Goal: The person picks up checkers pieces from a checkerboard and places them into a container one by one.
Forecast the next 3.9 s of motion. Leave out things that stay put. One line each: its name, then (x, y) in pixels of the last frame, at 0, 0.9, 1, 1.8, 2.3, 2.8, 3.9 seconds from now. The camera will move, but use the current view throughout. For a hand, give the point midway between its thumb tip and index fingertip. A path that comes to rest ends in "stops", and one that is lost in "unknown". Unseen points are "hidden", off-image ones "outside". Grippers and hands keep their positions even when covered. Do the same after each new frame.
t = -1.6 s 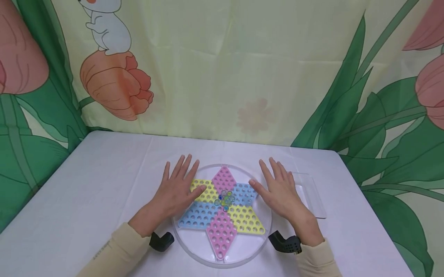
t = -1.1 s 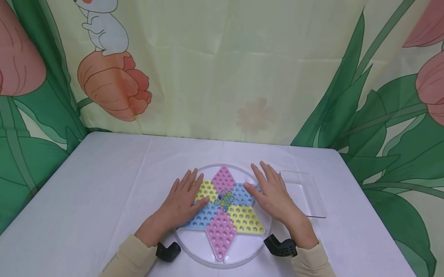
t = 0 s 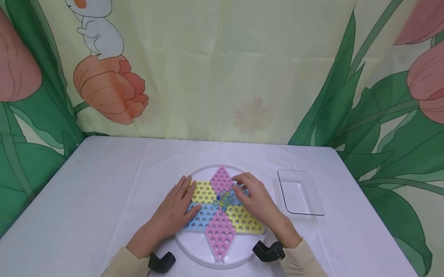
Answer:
blue glass marble: hidden hidden hidden (231, 198) (232, 197) (235, 193) (252, 180)
right hand: (235, 185) (226, 197) (227, 197) (230, 199) (231, 199) (235, 195) (253, 181)

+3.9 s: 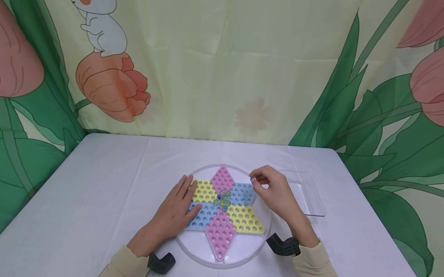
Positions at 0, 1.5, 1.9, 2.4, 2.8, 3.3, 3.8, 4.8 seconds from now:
blue glass marble: (253, 179) (275, 173) (276, 173) (282, 174) (286, 178) hidden hidden hidden
right hand: (254, 180) (277, 174) (278, 173) (286, 173) (290, 177) (289, 182) stops

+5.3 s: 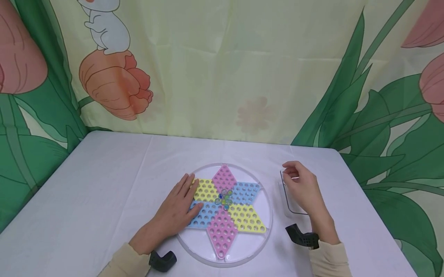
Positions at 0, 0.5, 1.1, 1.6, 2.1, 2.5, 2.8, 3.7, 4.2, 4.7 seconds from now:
blue-green glass marble: hidden hidden hidden hidden hidden hidden (229, 201) (230, 200) (233, 196) (239, 189)
right hand: (287, 171) (265, 174) (254, 180) (244, 188) (237, 198) (232, 204) (230, 205) (232, 203) (237, 199) (242, 192)

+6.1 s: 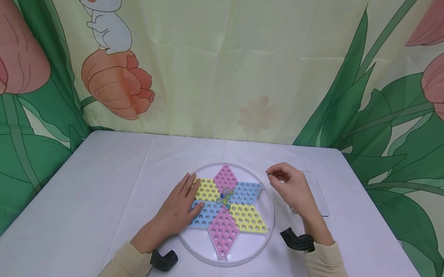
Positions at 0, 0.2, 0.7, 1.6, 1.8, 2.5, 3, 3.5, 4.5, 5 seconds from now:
blue-green glass marble: (269, 175) (274, 174) (285, 173) (292, 175) (292, 176) (288, 181) (288, 186) hidden hidden hidden
right hand: (272, 175) (277, 174) (289, 173) (295, 174) (294, 175) (289, 181) (288, 186) (288, 189) (291, 172) (284, 171)

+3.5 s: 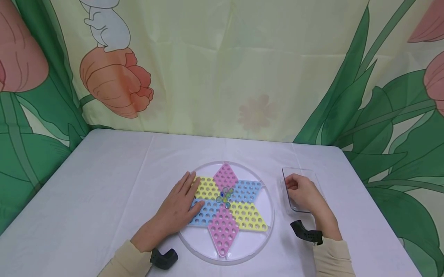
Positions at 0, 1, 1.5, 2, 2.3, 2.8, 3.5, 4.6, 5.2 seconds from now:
right hand: (288, 188) (291, 171) (285, 169) (276, 171) (269, 173) (262, 176) (253, 182) (233, 192) (231, 192)

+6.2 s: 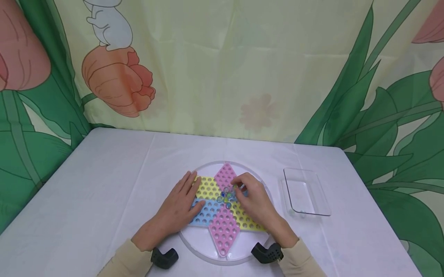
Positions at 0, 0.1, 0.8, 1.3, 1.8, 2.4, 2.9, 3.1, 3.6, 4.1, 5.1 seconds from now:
yellow-green glass marble: (234, 186) (235, 186) (244, 180) (255, 175) (266, 171) (277, 170) (286, 170) (287, 171) (290, 174) (290, 177) hidden
right hand: (235, 187) (235, 187) (244, 182) (256, 175) (267, 171) (279, 169) (288, 169) (290, 169) (293, 172) (293, 175) (291, 185)

